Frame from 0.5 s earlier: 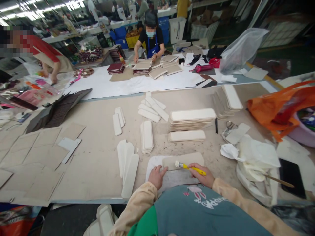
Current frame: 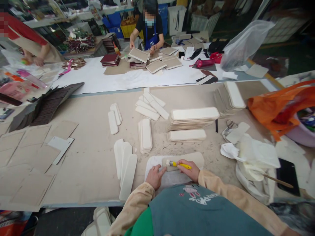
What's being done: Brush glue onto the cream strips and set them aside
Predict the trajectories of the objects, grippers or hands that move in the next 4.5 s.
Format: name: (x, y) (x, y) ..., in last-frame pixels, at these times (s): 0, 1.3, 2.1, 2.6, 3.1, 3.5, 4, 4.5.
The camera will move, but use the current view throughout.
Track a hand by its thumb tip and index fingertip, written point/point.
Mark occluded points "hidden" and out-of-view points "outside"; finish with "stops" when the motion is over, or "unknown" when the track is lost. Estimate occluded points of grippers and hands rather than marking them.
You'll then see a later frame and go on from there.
yellow-handled glue brush: (179, 165) (216, 161) (182, 167) (207, 165) (221, 165) (218, 164) (224, 165) (225, 166)
cream strip: (128, 177) (128, 177) (128, 177) (128, 177) (128, 177) (128, 177) (128, 177) (127, 169)
left hand: (159, 176)/(166, 168) (158, 175)/(166, 167) (159, 176)/(166, 167) (158, 175)/(166, 167) (158, 175)/(166, 167) (158, 175)/(166, 167) (153, 175)/(155, 168) (131, 179)/(127, 172)
right hand: (179, 166)/(177, 166) (214, 160)/(212, 160) (182, 169)/(180, 169) (206, 165)/(204, 166) (219, 164)/(216, 164) (217, 165)/(214, 164) (222, 167)/(221, 164) (225, 168)/(221, 165)

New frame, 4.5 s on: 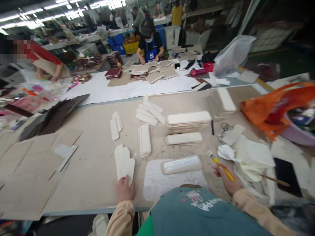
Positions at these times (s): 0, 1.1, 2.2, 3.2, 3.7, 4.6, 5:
yellow-handled glue brush: (221, 167) (213, 168) (211, 160) (207, 154) (208, 154) stops
cream strip: (127, 173) (191, 180) (186, 167) (182, 163) stops
left hand: (131, 182)/(128, 176) (180, 178)/(180, 179) (167, 171)/(164, 168) (165, 167)/(162, 164) (166, 166)/(163, 164) (166, 166)/(163, 164) (166, 167)/(164, 161)
right hand: (220, 169)/(218, 166) (208, 174)/(214, 176) (205, 163)/(209, 165) (199, 157)/(204, 159) (201, 160)/(205, 159) (202, 161)/(205, 160) (202, 162)/(206, 161)

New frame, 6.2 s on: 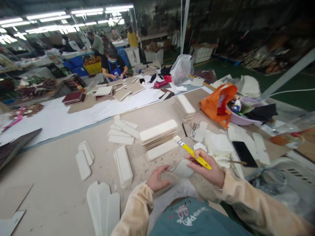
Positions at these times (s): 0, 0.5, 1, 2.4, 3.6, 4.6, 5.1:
yellow-handled glue brush: (192, 153) (229, 133) (236, 129) (247, 127) (232, 126) hidden hidden
beige rounded backing strip: (178, 172) (204, 173) (214, 174) (224, 171) (215, 173) outside outside
cream strip: (181, 170) (200, 170) (207, 170) (218, 169) (212, 171) outside outside
left hand: (171, 183)/(169, 166) (196, 184)/(193, 173) (211, 185)/(211, 176) (230, 200)/(222, 184) (226, 179)/(217, 165) outside outside
right hand: (190, 164)/(196, 160) (225, 147)/(232, 140) (229, 139)/(235, 133) (240, 138)/(245, 132) (225, 139)/(230, 131) unknown

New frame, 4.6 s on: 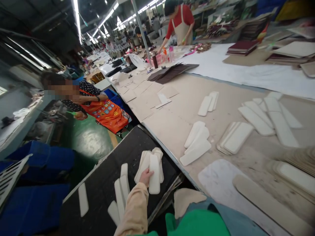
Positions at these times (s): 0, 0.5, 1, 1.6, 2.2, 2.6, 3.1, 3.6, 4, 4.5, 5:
yellow-handled glue brush: hidden hidden outside outside (286, 205) (280, 200) outside outside outside (283, 209) outside
beige rounded backing strip: (154, 174) (153, 169) (157, 157) stops
cream strip: (154, 174) (153, 169) (157, 157) stops

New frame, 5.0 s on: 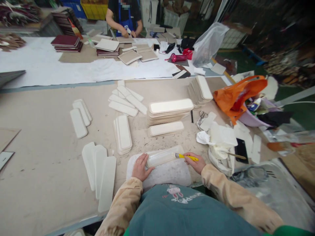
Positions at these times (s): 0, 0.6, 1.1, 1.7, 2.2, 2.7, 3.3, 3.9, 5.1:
yellow-handled glue brush: (186, 157) (194, 152) (186, 157) (168, 167) (176, 162) (195, 162) (206, 162) (204, 157) (188, 144)
cream strip: (107, 184) (107, 184) (107, 184) (107, 184) (107, 184) (108, 171) (106, 179) (182, 171) (165, 156)
left hand: (153, 168)/(149, 155) (152, 168)/(149, 156) (153, 168)/(149, 155) (153, 170)/(148, 156) (154, 173)/(148, 157) (114, 186)/(110, 176) (98, 189)/(101, 184) (179, 172)/(179, 176) (149, 160)/(146, 157)
right hand: (186, 157)/(184, 157) (195, 152)/(192, 151) (187, 160)/(183, 158) (169, 169)/(166, 167) (174, 163)/(174, 160) (195, 165)/(193, 160) (206, 165)/(202, 159) (200, 165)/(204, 165) (182, 149)/(185, 150)

